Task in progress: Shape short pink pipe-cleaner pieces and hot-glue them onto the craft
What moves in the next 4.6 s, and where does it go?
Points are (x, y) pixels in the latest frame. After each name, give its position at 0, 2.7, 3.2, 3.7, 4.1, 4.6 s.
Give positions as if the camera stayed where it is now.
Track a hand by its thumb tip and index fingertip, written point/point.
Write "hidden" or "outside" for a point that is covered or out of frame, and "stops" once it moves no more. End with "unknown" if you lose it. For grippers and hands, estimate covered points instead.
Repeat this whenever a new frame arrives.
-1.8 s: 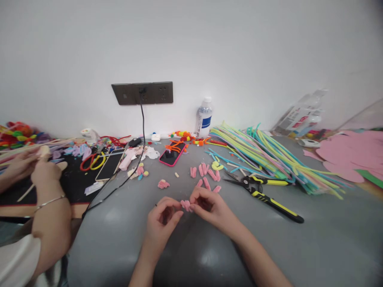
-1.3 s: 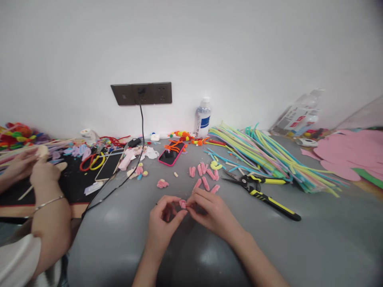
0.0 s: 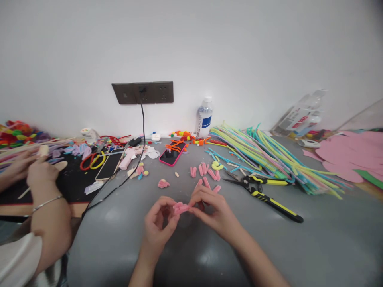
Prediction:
folded pink pipe-cleaner piece: (180, 208) hidden hidden hidden (170, 209) (184, 215)
pink hot glue gun: (129, 157) (134, 150) (109, 143) (143, 133) (239, 191) (238, 201)
right hand: (188, 207)/(190, 211) (120, 164)/(126, 153) (105, 162)/(116, 148) (141, 139)/(148, 151) (241, 198)/(224, 217) (243, 213)/(231, 230)

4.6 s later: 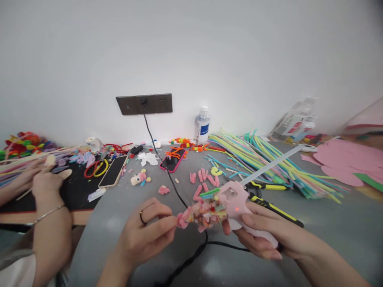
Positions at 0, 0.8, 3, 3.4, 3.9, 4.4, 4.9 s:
folded pink pipe-cleaner piece: (184, 219) (183, 219) hidden (166, 216) (185, 211) (202, 212) (211, 216)
pink hot glue gun: (232, 204) (234, 203) (125, 168) stops
small cream pipe-cleaner piece: (177, 180) (177, 180) hidden (176, 181) (192, 180) (225, 195) (220, 211)
right hand: (238, 215)/(229, 234) (241, 215)/(232, 233) (138, 169)/(139, 167) (179, 181)/(178, 181) (192, 181)/(190, 183) (219, 199)/(223, 201) (217, 199)/(222, 205)

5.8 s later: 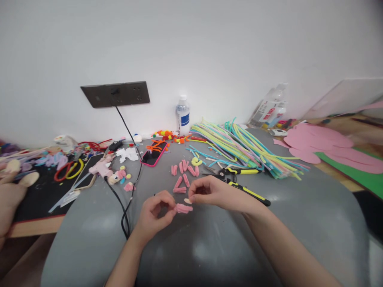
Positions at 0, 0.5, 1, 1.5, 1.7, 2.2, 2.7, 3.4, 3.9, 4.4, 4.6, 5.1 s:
folded pink pipe-cleaner piece: (183, 209) (183, 209) (182, 209) (181, 207) (179, 205) (178, 204) (178, 203) (164, 202) (173, 222) (196, 253) (198, 255) (198, 256)
small cream pipe-cleaner piece: (188, 201) (183, 203) (181, 205) (180, 203) (178, 201) (178, 199) (177, 198) (168, 205) (177, 228) (204, 259) (205, 262) (205, 263)
left hand: (175, 208)/(173, 212) (174, 210)/(174, 212) (174, 211)/(173, 212) (172, 209)/(172, 211) (169, 205)/(169, 210) (171, 205)/(170, 210) (168, 205)/(170, 209) (151, 206)/(162, 211) (164, 228)/(167, 232) (188, 258)/(186, 263) (190, 263)/(189, 262) (188, 269)/(186, 266)
right hand: (188, 200)/(191, 205) (186, 202)/(187, 207) (186, 204)/(187, 209) (183, 199)/(182, 204) (187, 187)/(182, 190) (183, 203)/(177, 198) (189, 200)/(185, 191) (201, 189)/(197, 188) (199, 194)/(197, 196) (197, 246)/(200, 249) (201, 252)/(202, 251) (202, 250)/(201, 246)

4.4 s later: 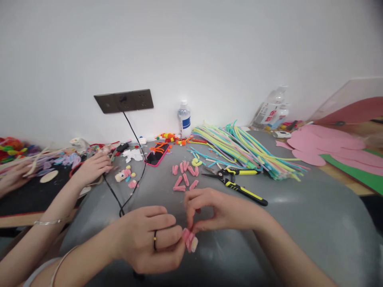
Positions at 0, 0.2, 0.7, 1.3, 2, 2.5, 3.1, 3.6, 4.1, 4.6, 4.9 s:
folded pink pipe-cleaner piece: (189, 238) (190, 240) (190, 241) (190, 238) (191, 242) (190, 237) (188, 191) (184, 193) (182, 201) (183, 205) (184, 207)
small cream pipe-cleaner piece: (194, 244) (195, 246) (195, 247) (195, 244) (197, 248) (193, 244) (187, 193) (181, 195) (179, 202) (180, 208) (182, 212)
left hand: (181, 243)/(179, 247) (182, 246)/(182, 246) (181, 251)/(179, 249) (182, 248)/(181, 248) (186, 248)/(184, 248) (184, 235)/(185, 240) (179, 200)/(177, 202) (177, 198)/(176, 203) (176, 203)/(175, 209) (173, 208)/(173, 215) (169, 207)/(171, 208)
right hand: (189, 233)/(192, 235) (192, 237)/(194, 237) (194, 237)/(192, 233) (189, 235)/(194, 236) (193, 241)/(191, 236) (190, 240)/(189, 234) (188, 187)/(190, 192) (184, 189)/(187, 194) (186, 199)/(187, 203) (187, 202)/(187, 207) (187, 203)/(188, 209)

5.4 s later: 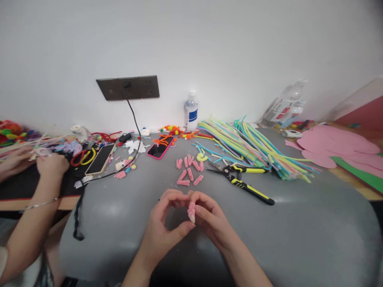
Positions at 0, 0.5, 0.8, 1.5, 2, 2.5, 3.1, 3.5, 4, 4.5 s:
small cream pipe-cleaner piece: (191, 217) (189, 215) (187, 214) (185, 213) (184, 211) stops
left hand: (192, 221)/(187, 202) (188, 218)/(187, 206) (185, 215)/(186, 208) (182, 214)/(183, 206) (182, 212)/(185, 209) (184, 214)/(186, 212) (186, 212)/(188, 211) (186, 214)/(187, 212) (185, 212)/(188, 211) (182, 210)/(184, 209)

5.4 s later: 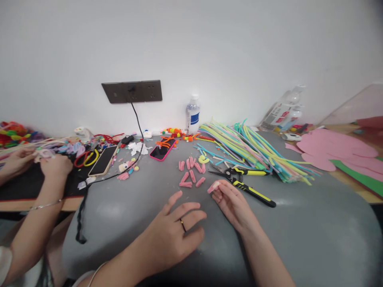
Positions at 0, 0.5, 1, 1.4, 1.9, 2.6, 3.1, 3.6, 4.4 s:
folded pink pipe-cleaner piece: (213, 188) (192, 189) (179, 196) (178, 196) (179, 195) (162, 179) (160, 170) stops
small cream pipe-cleaner piece: (215, 185) (193, 189) (180, 195) (180, 195) (180, 193) (161, 176) (160, 167) stops
pink and cream pipe-cleaner piece: (123, 176) (123, 176) (123, 176) (123, 176) (123, 176) (123, 176) (123, 176) (122, 181) (134, 189)
left hand: (194, 228)/(202, 235) (171, 205)/(170, 204) (174, 198)/(174, 201) (174, 197)/(174, 201) (174, 195)/(173, 201) (159, 180)/(159, 185) (159, 169)/(158, 174) (126, 187)/(126, 184) (139, 194)/(136, 181)
right hand: (218, 184)/(217, 186) (198, 188)/(197, 190) (182, 194)/(184, 197) (181, 195)/(184, 197) (182, 195)/(183, 197) (216, 179)/(210, 184) (215, 180)/(211, 184) stops

